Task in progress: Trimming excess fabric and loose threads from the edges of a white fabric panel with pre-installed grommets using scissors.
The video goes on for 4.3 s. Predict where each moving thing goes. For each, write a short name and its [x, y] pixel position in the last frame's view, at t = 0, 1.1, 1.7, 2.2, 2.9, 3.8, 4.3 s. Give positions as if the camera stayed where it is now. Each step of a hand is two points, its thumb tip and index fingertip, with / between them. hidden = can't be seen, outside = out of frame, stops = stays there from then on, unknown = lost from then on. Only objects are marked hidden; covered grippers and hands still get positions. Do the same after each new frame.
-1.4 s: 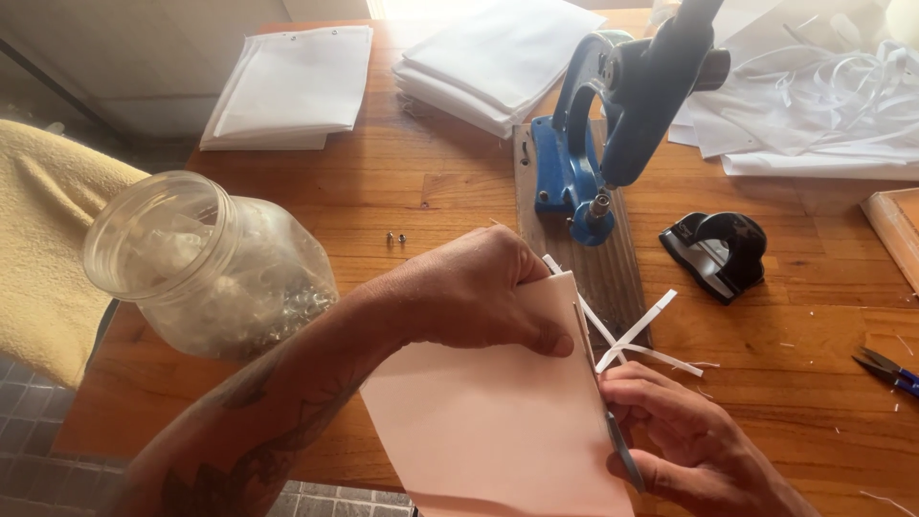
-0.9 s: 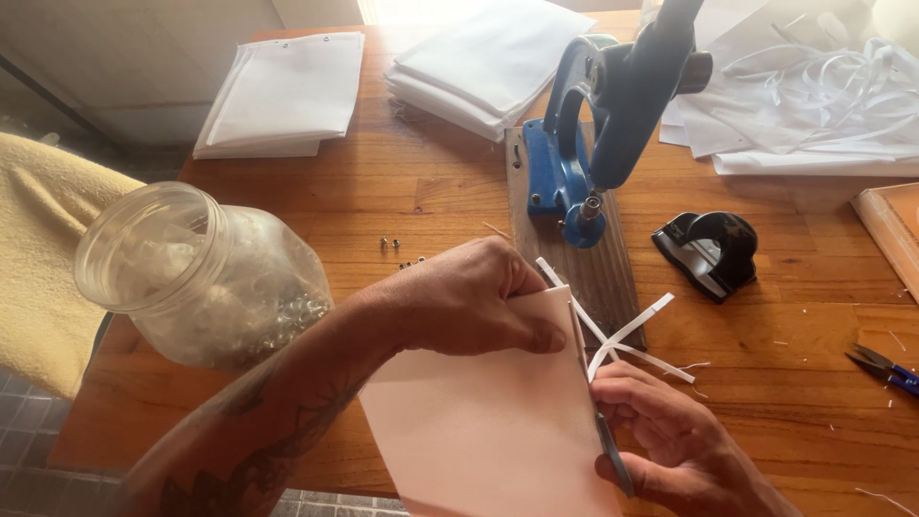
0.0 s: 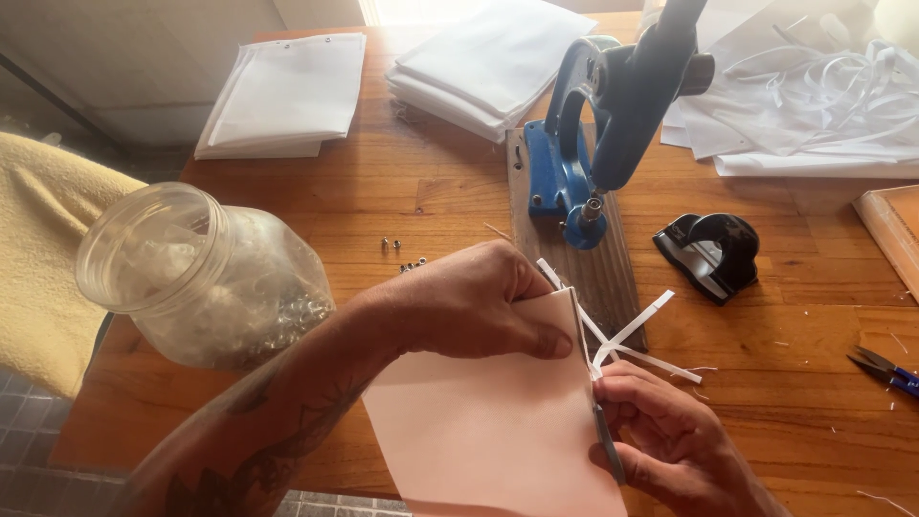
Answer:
white fabric panel with grommets: [495, 421] [498, 424] [501, 426] [504, 428] [506, 431] [545, 448] [581, 434]
grey-handled scissors: [597, 402] [599, 389] [600, 385] [602, 385] [605, 382] [738, 358] [774, 379]
left hand: [562, 348]/[534, 356] [574, 338]/[518, 340] [579, 350]/[529, 354] [582, 356]/[532, 360] [585, 362]/[534, 365] [590, 412]/[556, 329] [622, 367]/[580, 297]
right hand: [601, 454]/[585, 398] [597, 440]/[577, 395] [596, 437]/[579, 398] [595, 434]/[579, 399] [601, 435]/[582, 387] [761, 399]/[747, 372] [588, 374]/[568, 317]

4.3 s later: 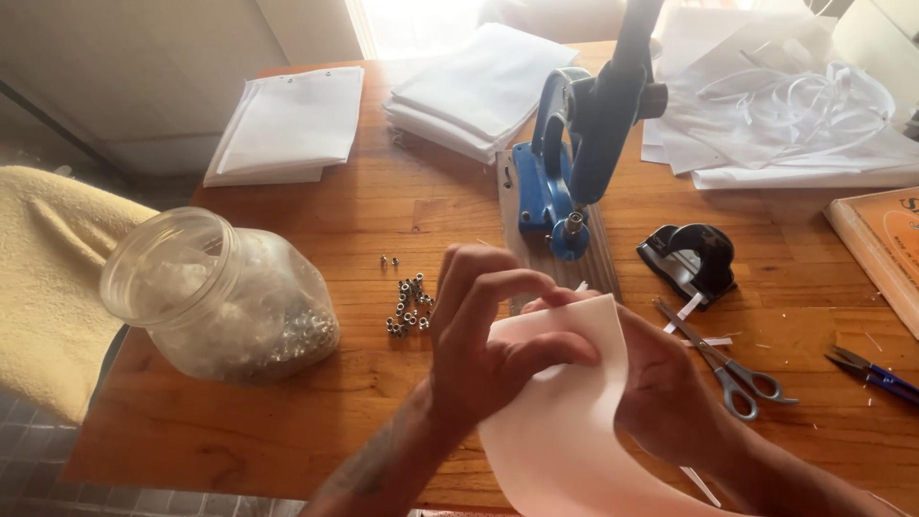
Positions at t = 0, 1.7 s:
white fabric panel with grommets: [563, 428] [623, 357]
left hand: [592, 360]/[555, 300] [421, 314]/[431, 339]

